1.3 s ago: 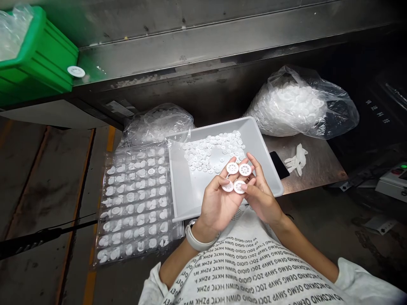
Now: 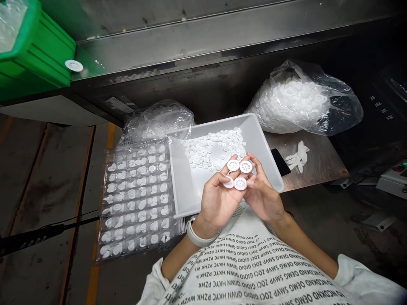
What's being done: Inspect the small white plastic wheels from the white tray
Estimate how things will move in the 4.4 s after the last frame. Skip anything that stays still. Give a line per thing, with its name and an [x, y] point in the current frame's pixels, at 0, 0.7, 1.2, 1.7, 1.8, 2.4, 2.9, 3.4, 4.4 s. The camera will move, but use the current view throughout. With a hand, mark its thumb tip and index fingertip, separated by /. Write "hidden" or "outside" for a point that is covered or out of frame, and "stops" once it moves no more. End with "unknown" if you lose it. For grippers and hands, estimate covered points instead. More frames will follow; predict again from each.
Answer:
bunch of four white plastic wheels: [237, 174] [240, 176] [240, 177] [240, 178] [240, 178] [242, 178] [244, 179] [241, 178] [240, 176]
left hand: [234, 178]/[236, 153] [227, 171]/[241, 152] [226, 169]/[241, 152] [231, 175]/[241, 154] [232, 177]/[241, 154] [235, 183]/[243, 154] [232, 176]/[242, 153] stops
right hand: [247, 180]/[248, 154] [230, 195]/[261, 153] [229, 193]/[259, 152] [230, 191]/[257, 153] [230, 191]/[256, 153] [232, 190]/[256, 154] [232, 191]/[258, 154] [234, 193]/[257, 153] [244, 193]/[262, 155]

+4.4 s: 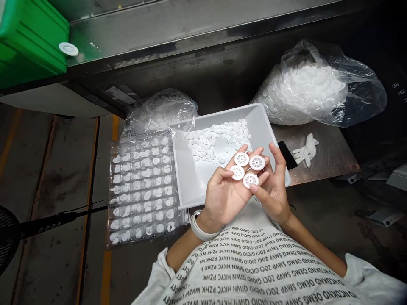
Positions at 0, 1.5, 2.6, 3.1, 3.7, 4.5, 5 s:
bunch of four white plastic wheels: [247, 169] hidden [240, 167] [203, 161] [163, 153] [129, 147] hidden
left hand: [237, 170]/[248, 144] [274, 178]/[270, 148] [223, 155]/[233, 152] [199, 153]/[204, 153] [131, 138]/[129, 139] [135, 144]/[132, 142] [136, 145]/[132, 142]
right hand: [251, 186]/[272, 146] [268, 151]/[249, 139] [240, 153]/[224, 150] [204, 173]/[201, 166] [230, 172]/[229, 168] [231, 176]/[231, 170] [199, 153]/[199, 143]

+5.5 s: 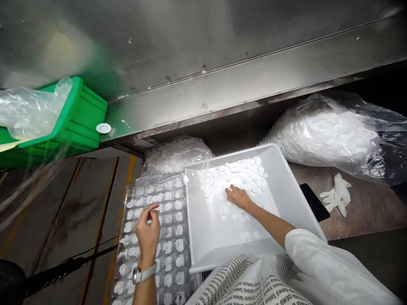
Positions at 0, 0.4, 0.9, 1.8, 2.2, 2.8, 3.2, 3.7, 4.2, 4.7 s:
handful of about eight white plastic wheels: hidden [241, 212] [247, 231] [268, 255] [270, 257] [272, 261] [273, 264] [274, 262] [273, 262] [271, 259]
left hand: [157, 207]/[156, 204] [233, 199]/[238, 196] [238, 211]/[248, 203] [257, 229]/[272, 221] [261, 234]/[269, 222] [260, 241]/[271, 226] [261, 244]/[273, 228] [260, 246]/[273, 225] [258, 248]/[273, 225] [256, 247]/[269, 223]
right hand: [226, 196]/[227, 190] [233, 209]/[235, 201] [253, 233]/[251, 215] [270, 245]/[267, 230] [276, 240]/[271, 229] [280, 249]/[277, 234] [281, 242]/[279, 238] [289, 240]/[284, 231] [288, 292]/[289, 275] [304, 277]/[304, 272]

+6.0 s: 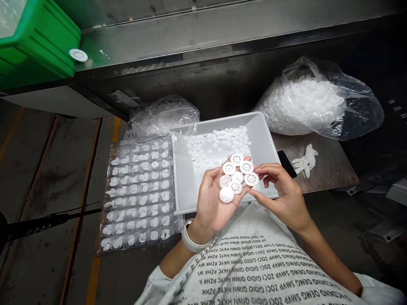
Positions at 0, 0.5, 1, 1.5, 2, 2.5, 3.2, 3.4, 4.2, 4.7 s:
handful of about eight white plastic wheels: [237, 177] [237, 177] [236, 176] [237, 177] [238, 177] [237, 180] [240, 179] [241, 180] [243, 183] [243, 184]
left hand: [223, 167]/[236, 153] [223, 166]/[236, 152] [223, 166]/[236, 151] [224, 165]/[237, 153] [227, 168]/[242, 155] [230, 174]/[244, 160] [231, 176]/[245, 156] [232, 180]/[244, 155] [231, 176]/[244, 154] [229, 172]/[248, 158]
right hand: [250, 190]/[256, 173] [250, 189]/[255, 176] [249, 191]/[254, 173] [249, 189]/[253, 175] [246, 192]/[243, 185] [239, 192]/[230, 184] [236, 206]/[233, 199] [237, 206]/[233, 202] [245, 215]/[237, 218] [243, 215]/[235, 218]

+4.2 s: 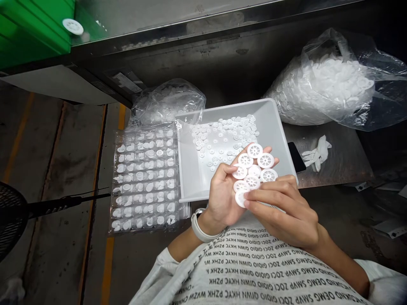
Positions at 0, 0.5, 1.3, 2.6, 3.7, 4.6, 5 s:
left hand: [240, 165]/[255, 142] [237, 160]/[259, 145] [239, 159]/[258, 143] [238, 160]/[255, 144] [241, 163]/[255, 143] [244, 164]/[263, 147] [247, 168]/[266, 148]
right hand: [253, 206]/[245, 208] [252, 206]/[243, 208] [254, 202]/[248, 205] [254, 190]/[256, 173] [253, 192]/[264, 185] [257, 183]/[254, 171] [255, 185]/[253, 180]

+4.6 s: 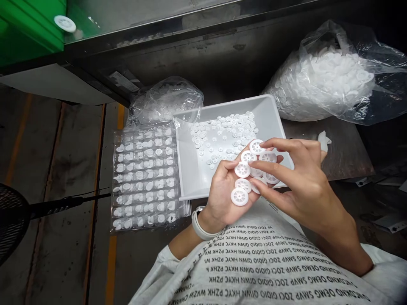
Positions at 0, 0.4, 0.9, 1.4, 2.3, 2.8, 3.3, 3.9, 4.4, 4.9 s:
right hand: [255, 179]/[251, 167] [252, 181]/[250, 176] [262, 176]/[265, 175] [276, 160]/[277, 168] [277, 169]/[279, 159] [277, 166]/[275, 157] [267, 176]/[277, 152] [283, 169]/[288, 155] [266, 175]/[257, 168] [266, 177]/[265, 176]

